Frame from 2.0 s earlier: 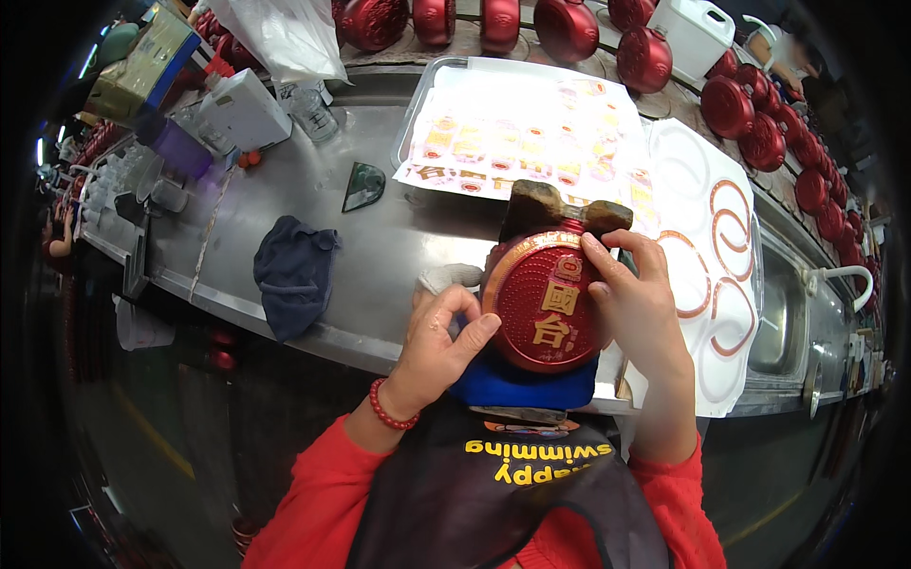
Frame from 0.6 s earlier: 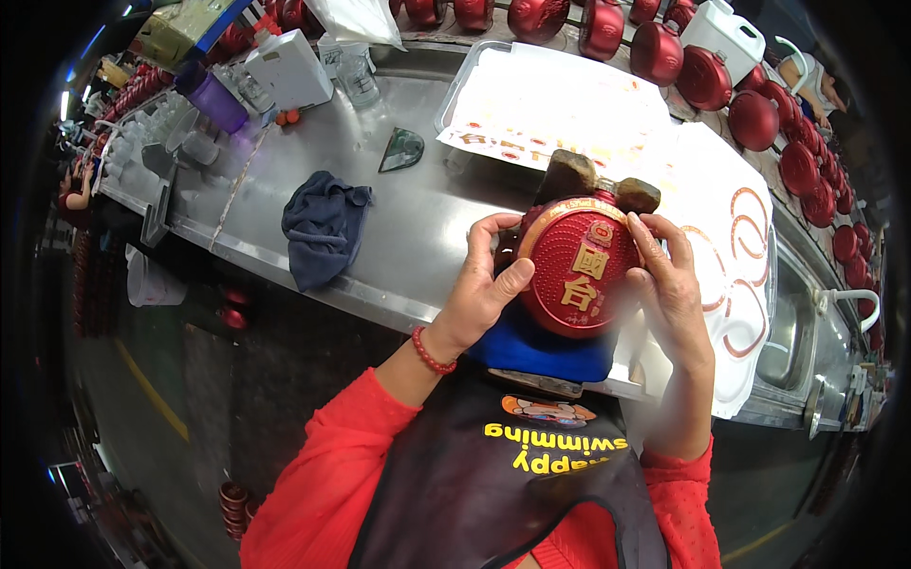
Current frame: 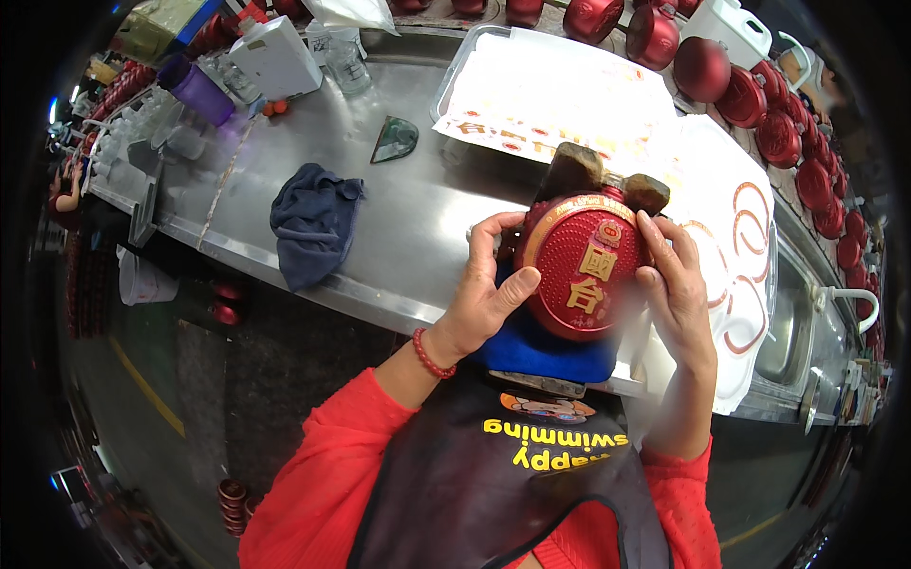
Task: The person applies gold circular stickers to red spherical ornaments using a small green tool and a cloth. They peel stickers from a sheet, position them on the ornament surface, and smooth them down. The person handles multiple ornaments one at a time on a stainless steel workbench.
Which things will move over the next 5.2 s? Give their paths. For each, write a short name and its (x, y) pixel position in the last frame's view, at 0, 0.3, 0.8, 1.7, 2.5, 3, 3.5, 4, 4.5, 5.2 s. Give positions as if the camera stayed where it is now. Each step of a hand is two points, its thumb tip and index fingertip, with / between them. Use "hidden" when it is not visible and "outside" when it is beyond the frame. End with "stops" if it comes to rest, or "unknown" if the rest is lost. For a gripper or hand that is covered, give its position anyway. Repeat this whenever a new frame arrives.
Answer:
gold ring sticker: (576, 205) (578, 204) (611, 211) (619, 221) (635, 262) (631, 296) (633, 282) (634, 279) (618, 220) (621, 234)
left hand: (533, 272)/(519, 219) (526, 273)/(518, 219) (575, 285)/(581, 202) (585, 284)/(591, 206) (615, 293)/(634, 228) (626, 314)/(649, 253) (617, 298)/(638, 235) (617, 300)/(644, 239) (623, 355)/(637, 298) (559, 338)/(582, 330)
right hand: (635, 268)/(640, 219) (637, 266)/(647, 211) (634, 275)/(644, 223) (631, 289)/(641, 239) (621, 311)/(639, 268) (602, 358)/(609, 344) (627, 332)/(635, 281) (623, 339)/(634, 287) (637, 339)/(657, 290) (615, 348)/(615, 304)

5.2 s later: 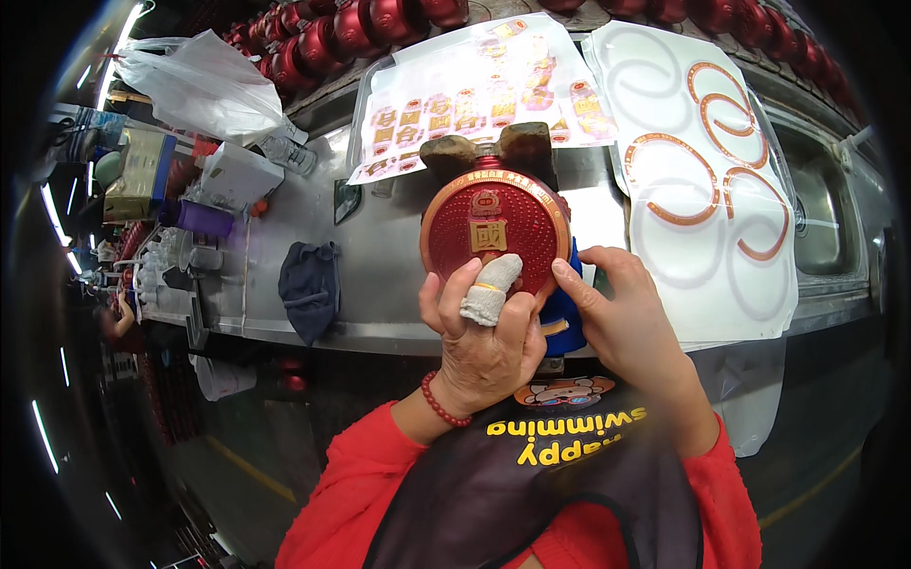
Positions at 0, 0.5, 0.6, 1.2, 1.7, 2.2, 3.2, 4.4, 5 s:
gold ring sticker: (538, 192) (538, 188) (538, 185) (538, 181) (540, 180) (537, 179) (531, 176) (530, 169) (529, 163)
left hand: (522, 318)/(526, 304) (533, 325)/(531, 306) (549, 323)/(527, 298) (513, 319)/(520, 313) (495, 344)/(480, 327) (466, 313)/(460, 310) (531, 309)/(468, 251) (480, 303)/(462, 303) (473, 296)/(453, 278)
right hand: (592, 308)/(555, 265) (575, 288)/(583, 224) (564, 273)/(580, 206) (552, 283)/(574, 203) (545, 290)/(573, 202) (543, 291)/(574, 201) (542, 301)/(569, 201) (546, 298)/(581, 202) (569, 289)/(584, 203)

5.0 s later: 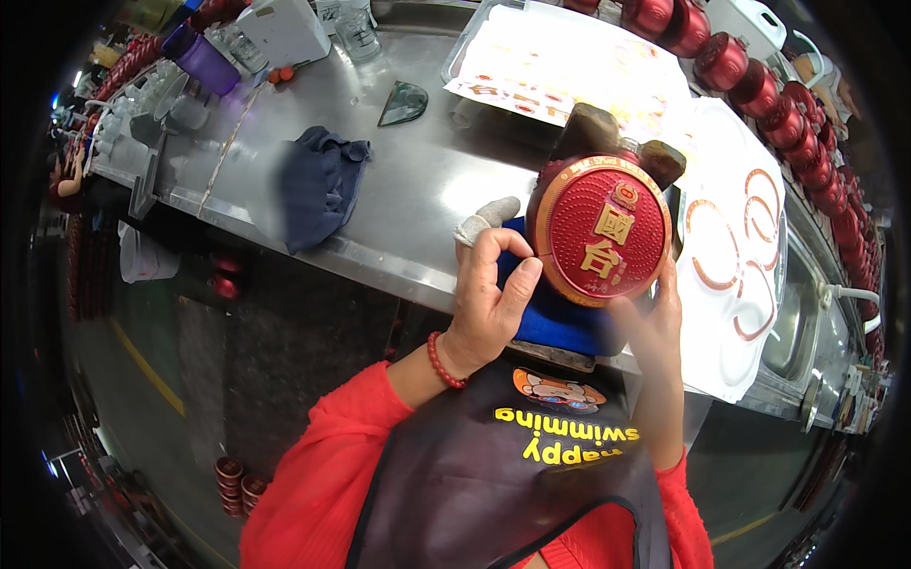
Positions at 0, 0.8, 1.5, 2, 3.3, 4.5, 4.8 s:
gold ring sticker: (643, 176) (644, 175) (648, 181) (646, 180) (646, 175) (655, 190) (618, 299)
green plastic scraper: (647, 295) (647, 295) (647, 295) (647, 295) (647, 295) (647, 295) (699, 286)
left hand: (546, 270)/(524, 242) (579, 293)/(521, 198) (576, 291)/(519, 197) (581, 302)/(518, 195) (581, 293)/(521, 196) (589, 242)/(590, 164) (640, 280)/(660, 222)
right hand: (609, 297)/(653, 230) (604, 303)/(651, 237) (603, 303)/(653, 233) (607, 301)/(647, 235) (615, 295)/(649, 237) (619, 309)/(667, 234) (687, 290)/(699, 257)

